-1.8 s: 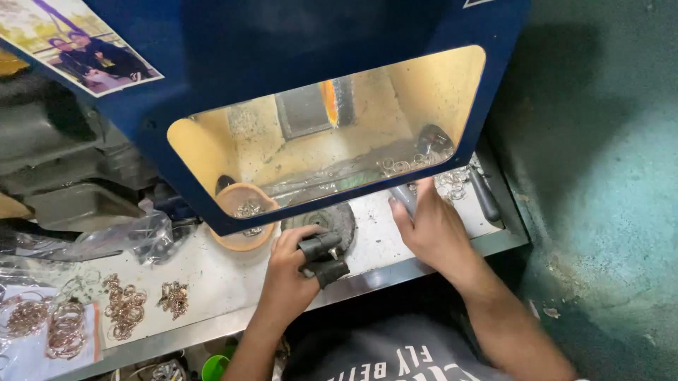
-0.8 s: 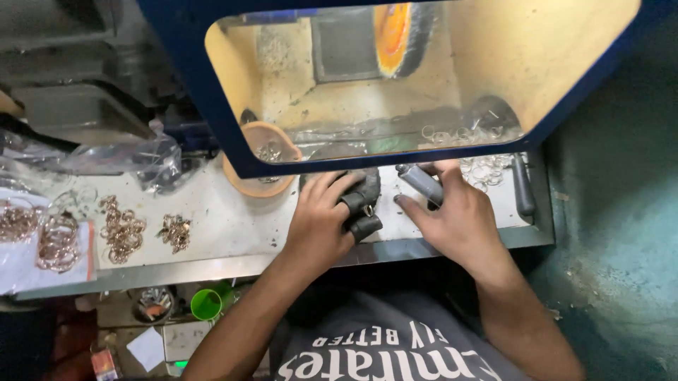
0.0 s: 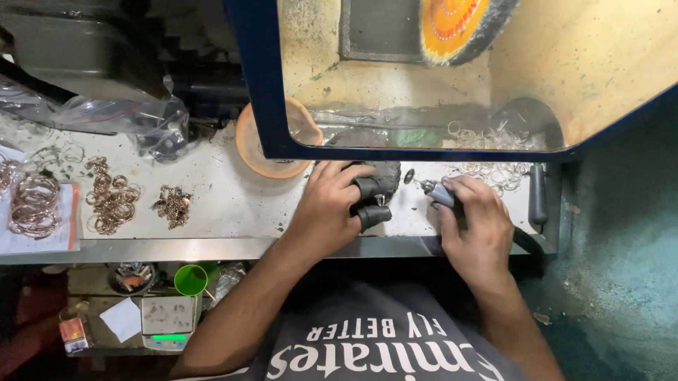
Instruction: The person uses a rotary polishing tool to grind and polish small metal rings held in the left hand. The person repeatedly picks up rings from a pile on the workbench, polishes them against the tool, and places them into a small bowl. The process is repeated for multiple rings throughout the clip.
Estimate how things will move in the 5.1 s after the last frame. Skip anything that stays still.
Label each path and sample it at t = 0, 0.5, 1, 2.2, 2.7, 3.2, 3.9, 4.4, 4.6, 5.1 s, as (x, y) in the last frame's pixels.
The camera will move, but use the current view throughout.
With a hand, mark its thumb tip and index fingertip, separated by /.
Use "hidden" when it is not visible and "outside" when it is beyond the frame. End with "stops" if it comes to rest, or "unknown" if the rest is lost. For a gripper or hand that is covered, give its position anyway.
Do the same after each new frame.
gray rotary polishing handpiece: (444, 196) (422, 204) (421, 203) (422, 202) (421, 201) (420, 204) (420, 203) (422, 203) (417, 203) (416, 203)
left hand: (382, 208)/(373, 193) (385, 211)/(378, 193) (384, 209)/(380, 194) (393, 205)/(388, 186) stops
right hand: (440, 203)/(447, 184) (401, 209)/(417, 191) (402, 207)/(418, 190) (401, 206)/(416, 190) (402, 207)/(416, 190) (401, 209)/(415, 192) (403, 209)/(416, 189) (403, 209)/(418, 188) (403, 207)/(414, 187) (403, 206)/(410, 188)

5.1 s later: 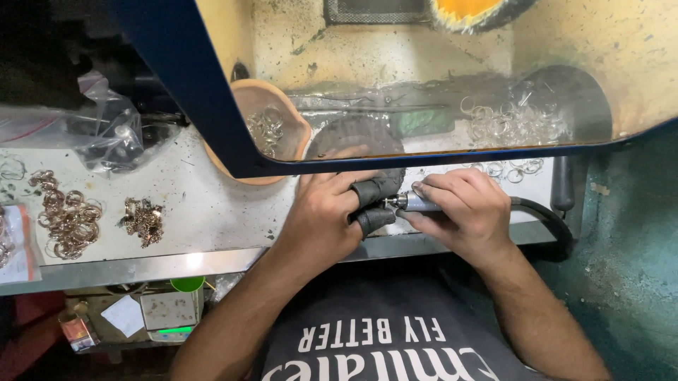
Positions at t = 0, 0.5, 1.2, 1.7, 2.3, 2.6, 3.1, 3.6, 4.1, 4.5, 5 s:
gray rotary polishing handpiece: (423, 201) (434, 200) (426, 200) (435, 199) (454, 193) (430, 199) stops
left hand: (400, 209)/(388, 193) (390, 203)/(387, 184) (385, 204)/(384, 186) (396, 203)/(389, 183) (394, 207)/(383, 190) (395, 212)/(385, 192) stops
right hand: (407, 205)/(416, 184) (412, 203)/(432, 183) (408, 205)/(423, 185) (412, 202)/(433, 184) (425, 197)/(452, 181) (405, 205)/(423, 185) (409, 205)/(429, 188) stops

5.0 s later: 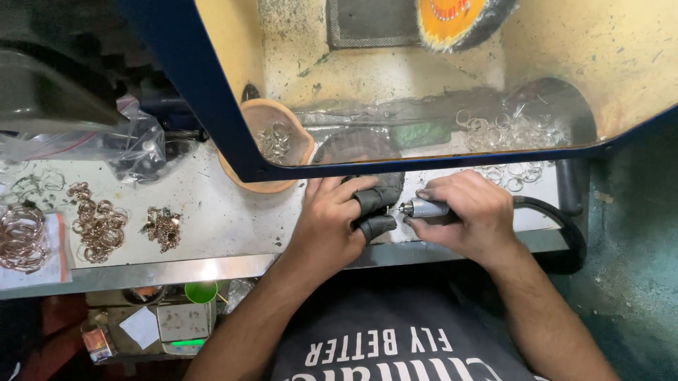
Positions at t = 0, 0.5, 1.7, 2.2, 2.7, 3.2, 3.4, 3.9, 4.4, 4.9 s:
gray rotary polishing handpiece: (429, 207) (430, 208) (429, 207) (429, 207) (428, 206) (427, 208) (428, 208) (474, 201) (473, 203) (478, 208)
small silver ring: (387, 211) (387, 211) (387, 211) (388, 211) (388, 210) (388, 212) (387, 211) (386, 207) (385, 234) hidden
left hand: (390, 221)/(383, 201) (394, 221)/(383, 202) (394, 220)/(385, 202) (396, 220)/(387, 202) (393, 220)/(386, 200) (390, 221)/(383, 203) (389, 220)/(380, 203) (394, 221)/(372, 203) (384, 243)/(368, 233) (284, 178)/(243, 150)
right hand: (407, 214)/(424, 199) (408, 215)/(427, 199) (410, 212)/(426, 198) (410, 211)/(425, 198) (409, 210)/(427, 197) (409, 214)/(422, 199) (410, 214)/(423, 198) (446, 198)/(477, 191) (444, 201)/(477, 192) (459, 201)/(484, 194)

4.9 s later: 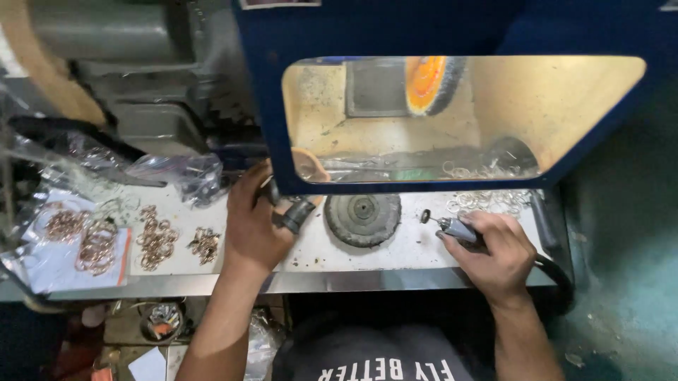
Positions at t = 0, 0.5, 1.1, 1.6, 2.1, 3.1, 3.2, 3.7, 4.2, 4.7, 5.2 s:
gray rotary polishing handpiece: (462, 232) (543, 247) (550, 231) (534, 207) (537, 203) (549, 202) (550, 206) (508, 222) (415, 217) (518, 203) (519, 198)
left hand: (308, 200)/(281, 176) (370, 265)/(365, 238) (378, 264)/(377, 239) (378, 263)/(374, 241) (382, 262)/(377, 239) (380, 262)/(379, 236) (380, 261)/(378, 236) (376, 262)/(372, 235) (376, 257)/(370, 229) (379, 259)/(373, 231) (378, 259)/(375, 234)
right hand: (447, 227)/(465, 220) (518, 233)/(547, 223) (539, 229)/(553, 210) (511, 206)/(535, 182) (512, 198)/(529, 175) (526, 198)/(546, 179) (526, 204)/(545, 180) (490, 222)/(496, 201) (412, 228)/(412, 204) (503, 198)/(516, 171) (503, 192)/(507, 166)

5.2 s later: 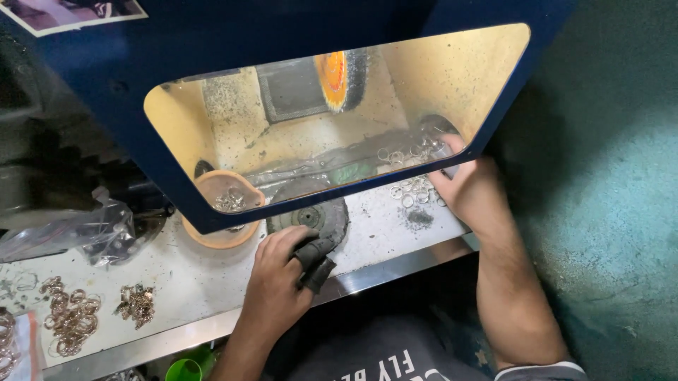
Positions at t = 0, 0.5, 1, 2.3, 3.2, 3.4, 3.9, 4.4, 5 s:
gray rotary polishing handpiece: (450, 170) (455, 171) (366, 208) (365, 214) (388, 189) (392, 200) (370, 234) stops
left hand: (330, 265)/(320, 241) (331, 266)/(321, 243) (322, 264)/(310, 230) (316, 256)/(313, 250) (338, 250)/(321, 239) (336, 252)/(319, 242) (330, 249)/(317, 245) stops
right hand: (435, 167)/(433, 141) (438, 166)/(439, 145) (363, 223)/(361, 194) (346, 232)/(363, 197) (379, 196)/(397, 178) (381, 209)/(389, 181) (359, 242)/(363, 221) (350, 242)/(358, 222) (352, 241)/(360, 223)

